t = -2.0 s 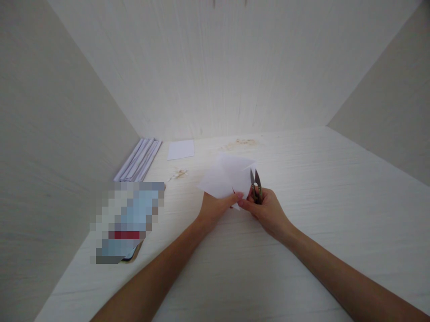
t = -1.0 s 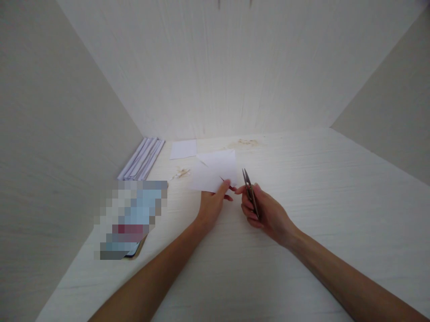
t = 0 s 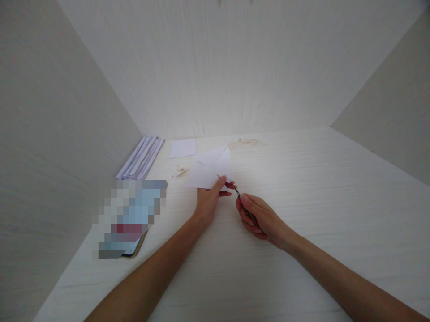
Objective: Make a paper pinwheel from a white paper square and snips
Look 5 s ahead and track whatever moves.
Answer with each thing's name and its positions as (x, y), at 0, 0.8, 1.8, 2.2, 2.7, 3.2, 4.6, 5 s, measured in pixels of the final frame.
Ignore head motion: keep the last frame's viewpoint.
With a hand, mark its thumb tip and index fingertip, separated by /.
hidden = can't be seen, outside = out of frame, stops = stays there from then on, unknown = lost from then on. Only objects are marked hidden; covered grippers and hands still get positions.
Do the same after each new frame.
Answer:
white paper square with diagonal cuts: (212, 169) (212, 169) (230, 176) (228, 175) (230, 176) (230, 176) (229, 173) (229, 171)
metal thread snips: (246, 207) (246, 207) (261, 185) stops
left hand: (227, 176)/(228, 178) (227, 176)/(228, 179) (242, 189)/(241, 191) (241, 188)/(238, 191) (241, 189)/(239, 190) (240, 189)/(237, 191) (243, 191)/(234, 199) (242, 189)/(233, 196)
right hand: (239, 194)/(239, 209) (239, 194)/(241, 209) (245, 187)/(252, 199) (243, 190)/(249, 201) (245, 189)/(252, 198) (242, 193)/(250, 199) (244, 195)/(257, 200) (243, 197)/(254, 199)

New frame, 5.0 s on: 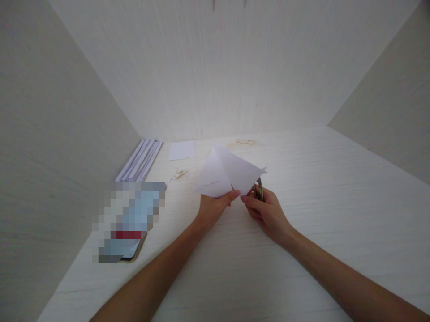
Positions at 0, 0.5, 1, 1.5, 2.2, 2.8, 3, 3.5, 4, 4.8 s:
white paper square with diagonal cuts: (227, 173) (225, 171) (224, 171) (224, 171) (232, 174) (232, 174) (233, 170) (230, 168) (218, 176) (222, 172)
metal thread snips: (259, 189) (258, 187) (257, 187) (256, 188) (257, 194) (258, 192) (270, 182) (259, 187) stops
left hand: (240, 190)/(231, 197) (236, 186)/(231, 187) (235, 186)/(230, 186) (235, 185)/(231, 185) (241, 190)/(234, 190) (221, 174)/(218, 179) (222, 177)/(221, 180) (234, 184)/(230, 190) (234, 185)/(229, 186) (236, 185)/(228, 193)
right hand: (241, 198)/(253, 200) (239, 194)/(242, 195) (238, 196)/(241, 197) (238, 196)/(241, 196) (235, 199)/(255, 208) (237, 198)/(250, 206) (247, 186)/(257, 194) (241, 190)/(248, 195) (239, 194)/(248, 200) (235, 196)/(244, 198)

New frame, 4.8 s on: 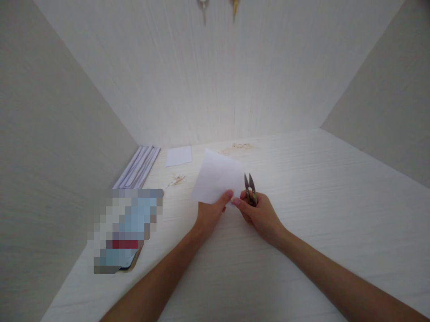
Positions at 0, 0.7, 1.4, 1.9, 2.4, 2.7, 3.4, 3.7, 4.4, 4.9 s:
white paper square with diagonal cuts: (218, 177) (219, 178) (218, 177) (218, 179) (221, 181) (201, 181) (201, 181) (202, 182) (213, 180) (219, 181)
metal thread snips: (251, 191) (251, 191) (251, 190) (251, 191) (253, 190) (245, 200) (237, 209) (238, 210) (247, 195) (253, 191)
left hand: (231, 189)/(224, 197) (232, 191)/(227, 192) (230, 190)/(224, 196) (232, 191)/(227, 195) (237, 195)/(231, 192) (219, 182)/(218, 191) (218, 181)/(220, 186) (220, 181)/(221, 186) (229, 187)/(225, 193) (216, 181)/(213, 183)
right hand: (230, 201)/(240, 203) (229, 205)/(244, 206) (232, 198)/(239, 202) (231, 203)/(243, 206) (235, 200)/(247, 206) (240, 191)/(234, 203) (231, 201)/(233, 216) (231, 200)/(234, 216) (227, 205)/(234, 204) (234, 201)/(240, 203)

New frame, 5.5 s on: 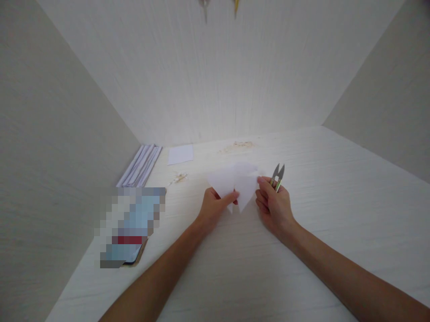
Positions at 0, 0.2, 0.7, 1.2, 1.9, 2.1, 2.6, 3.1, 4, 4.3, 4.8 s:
white paper square with diagonal cuts: (234, 183) (225, 177) (219, 176) (223, 174) (223, 175) (223, 175) (204, 175) (208, 174) (208, 173) (227, 177) (229, 172)
metal thread snips: (277, 179) (259, 183) (250, 187) (253, 187) (253, 187) (254, 187) (241, 202) (240, 204) (245, 192) (251, 196) (267, 182)
left hand: (237, 192)/(234, 197) (230, 186)/(228, 190) (231, 185)/(228, 189) (235, 188)/(230, 185) (235, 188)/(230, 184) (236, 189)/(231, 185) (217, 177)/(215, 179) (221, 179)/(220, 182) (220, 179)/(216, 179) (237, 189)/(232, 188) (223, 181)/(221, 183)
right hand: (257, 178)/(261, 183) (243, 185)/(245, 190) (236, 197)/(238, 198) (232, 200)/(244, 204) (234, 196)/(244, 201) (234, 197)/(246, 201) (237, 193)/(231, 206) (234, 197)/(234, 212) (233, 196)/(237, 203) (230, 201)/(242, 204) (246, 186)/(253, 190)

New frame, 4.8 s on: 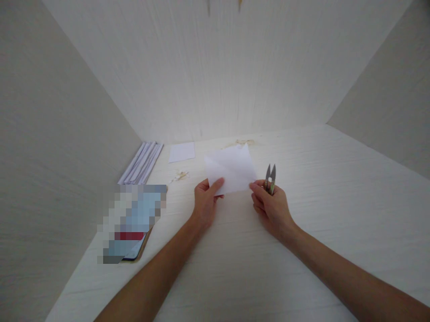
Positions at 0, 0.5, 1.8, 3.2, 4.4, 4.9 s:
white paper square with diagonal cuts: (231, 170) (220, 170) (225, 172) (204, 173) (219, 174) (229, 176)
metal thread snips: (270, 181) (256, 187) (255, 186) (242, 207) (250, 192) (266, 183)
left hand: (225, 179)/(223, 181) (229, 180)/(225, 180) (234, 183)/(228, 182) (222, 177)/(222, 181) (232, 183)/(226, 179) (224, 179)/(223, 181)
right hand: (248, 185)/(256, 189) (238, 193)/(240, 194) (237, 192)/(244, 197) (233, 197)/(238, 213) (231, 198)/(237, 198) (246, 187)/(253, 189)

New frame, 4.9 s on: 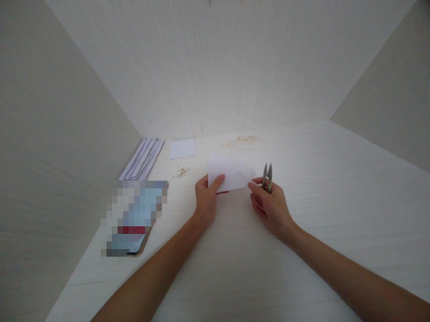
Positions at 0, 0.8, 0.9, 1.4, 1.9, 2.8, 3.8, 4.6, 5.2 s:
white paper square with diagonal cuts: (230, 173) (222, 169) (222, 169) (223, 168) (226, 171) (214, 171) (217, 170) (223, 176) (222, 177)
metal thread snips: (267, 179) (255, 187) (255, 186) (256, 186) (256, 185) (220, 144) stops
left hand: (225, 175)/(223, 177) (232, 178)/(225, 169) (233, 179)/(225, 170) (234, 179)/(226, 170) (235, 180)/(231, 182) (221, 173)/(216, 170) (226, 177)/(219, 172) (233, 186)/(229, 187) (231, 184)/(225, 177)
right hand: (247, 183)/(254, 185) (233, 198)/(239, 199) (232, 198)/(239, 199) (232, 195)/(242, 198) (237, 188)/(243, 198) (219, 145)/(220, 148) (240, 155)/(237, 160) (232, 199)/(235, 207) (233, 204)/(238, 207)

